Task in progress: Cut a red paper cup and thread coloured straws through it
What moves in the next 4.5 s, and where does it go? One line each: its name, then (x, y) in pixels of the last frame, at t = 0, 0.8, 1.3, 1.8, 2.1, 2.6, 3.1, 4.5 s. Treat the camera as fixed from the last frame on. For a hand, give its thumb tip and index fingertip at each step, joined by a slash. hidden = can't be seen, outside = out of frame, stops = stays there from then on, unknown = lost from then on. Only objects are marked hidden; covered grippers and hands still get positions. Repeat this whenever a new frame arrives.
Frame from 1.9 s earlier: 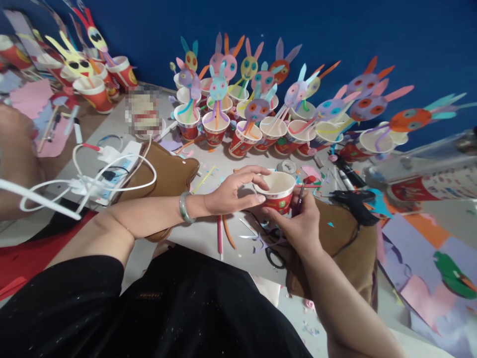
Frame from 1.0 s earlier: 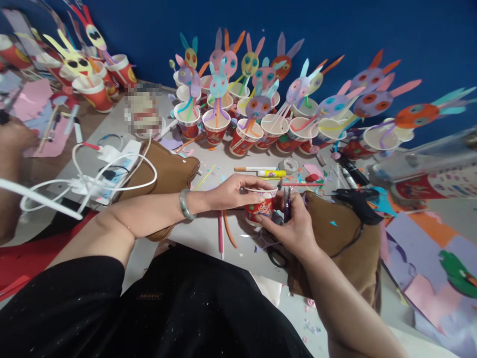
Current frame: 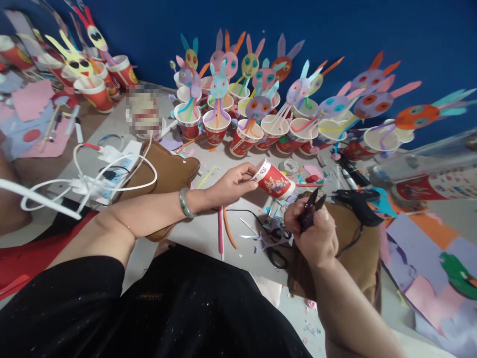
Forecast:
red paper cup: (274, 182) (276, 187) (273, 185) (276, 186) (278, 185) (280, 182) (278, 179) (283, 184)
small dark snips: (289, 207) (270, 212) (272, 212) (273, 212) (272, 214) (266, 204) stops
left hand: (264, 187)/(259, 179) (266, 196)/(254, 193) (266, 194)/(258, 195) (266, 196)/(258, 197) (268, 199)/(259, 199) (263, 199)/(257, 202) stops

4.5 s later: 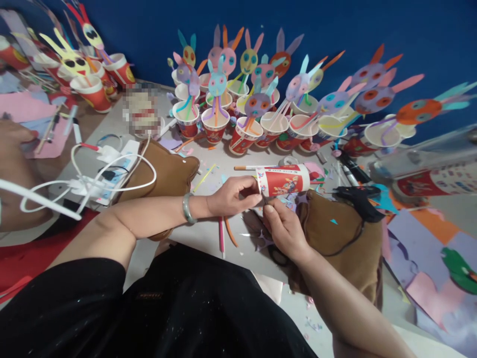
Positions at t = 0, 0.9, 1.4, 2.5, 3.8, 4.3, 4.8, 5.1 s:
red paper cup: (283, 181) (277, 175) (280, 175) (274, 169) (277, 179) (277, 177) (273, 184) (272, 184)
small dark snips: (265, 203) (267, 202) (273, 206) (272, 206) (270, 206) (271, 206) stops
left hand: (262, 197)/(255, 198) (265, 184)/(257, 188) (265, 183)/(255, 188) (265, 181)/(255, 186) (259, 183)/(249, 189) (265, 195)/(260, 183) (266, 187)/(263, 183) (265, 186)/(264, 183)
right hand: (266, 204)/(269, 219) (268, 198)/(269, 217) (271, 197)/(269, 214) (270, 195)/(267, 212) (269, 196)/(270, 216) (270, 196)/(268, 215) stops

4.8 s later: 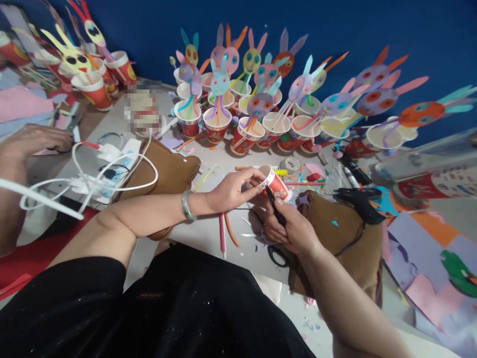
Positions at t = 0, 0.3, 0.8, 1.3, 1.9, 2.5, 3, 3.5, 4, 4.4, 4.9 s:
red paper cup: (275, 185) (274, 185) (276, 185) (273, 184) (261, 198) (263, 194) (262, 194) (261, 196) (252, 200) stops
left hand: (267, 188)/(265, 183) (266, 187)/(266, 183) (266, 188)/(266, 184) (266, 187)/(268, 183) (264, 186)/(272, 184) (261, 184)/(262, 183) stops

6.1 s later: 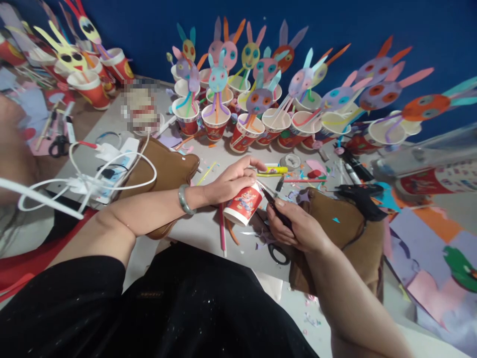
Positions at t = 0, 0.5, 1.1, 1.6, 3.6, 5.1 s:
red paper cup: (244, 203) (242, 205) (241, 207) (242, 201) (291, 194) (273, 184)
small dark snips: (275, 206) (274, 207) (272, 208) (296, 193) hidden (305, 187)
left hand: (257, 182)/(263, 171) (257, 184)/(266, 174) (257, 187)/(266, 176) (256, 179)/(255, 182) (270, 201)/(257, 196) (265, 170)/(264, 175)
right hand: (273, 198)/(272, 218) (272, 200)/(270, 218) (271, 201)/(269, 220) (284, 202)/(278, 201) unknown

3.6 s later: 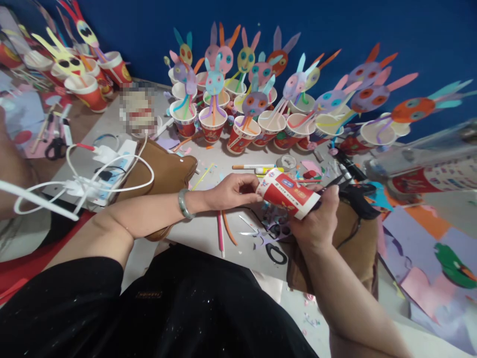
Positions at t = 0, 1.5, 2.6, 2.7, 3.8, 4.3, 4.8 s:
red paper cup: (287, 194) (269, 185) (275, 178) (275, 180) (279, 181) (280, 181) (249, 166)
small dark snips: hidden (298, 188) (278, 206) (279, 207) (276, 200) (273, 200) (279, 196)
left hand: (267, 201)/(254, 196) (261, 170)/(260, 176) (265, 178)/(257, 185) (266, 180)/(258, 188) (263, 193)/(259, 191) (266, 192)/(260, 190) (249, 147)/(242, 155)

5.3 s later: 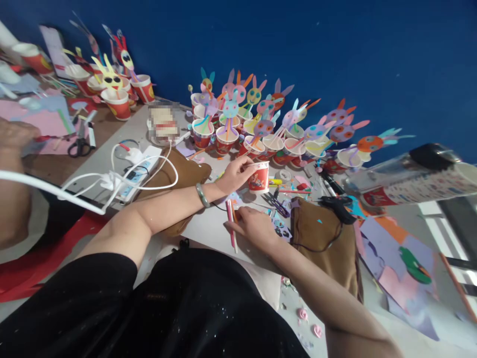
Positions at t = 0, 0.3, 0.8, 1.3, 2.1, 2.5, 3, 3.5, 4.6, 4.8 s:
red paper cup: (258, 178) (260, 178) (267, 186) (267, 187) (270, 188) (272, 187) stops
bunch of pink and orange straws: (232, 223) (250, 222) (311, 170) (308, 176) (311, 183) (311, 181) (307, 181) (306, 182) (288, 182) (292, 188)
left hand: (259, 165)/(253, 170) (263, 175)/(256, 176) (269, 198)/(261, 193) (270, 189)/(269, 182) (269, 189)/(274, 189) (270, 191)/(277, 188) (273, 192)/(276, 190) (272, 188)/(273, 193) (274, 193)/(276, 193) (277, 197)/(278, 196)
right hand: (229, 220)/(238, 222) (246, 222)/(256, 226) (306, 167)/(305, 171) (298, 177)/(297, 177) (293, 182)/(287, 182) (297, 178)/(287, 187) (292, 179)/(285, 183) (304, 173)/(293, 181) (281, 181)/(279, 189) (284, 185)/(281, 191)

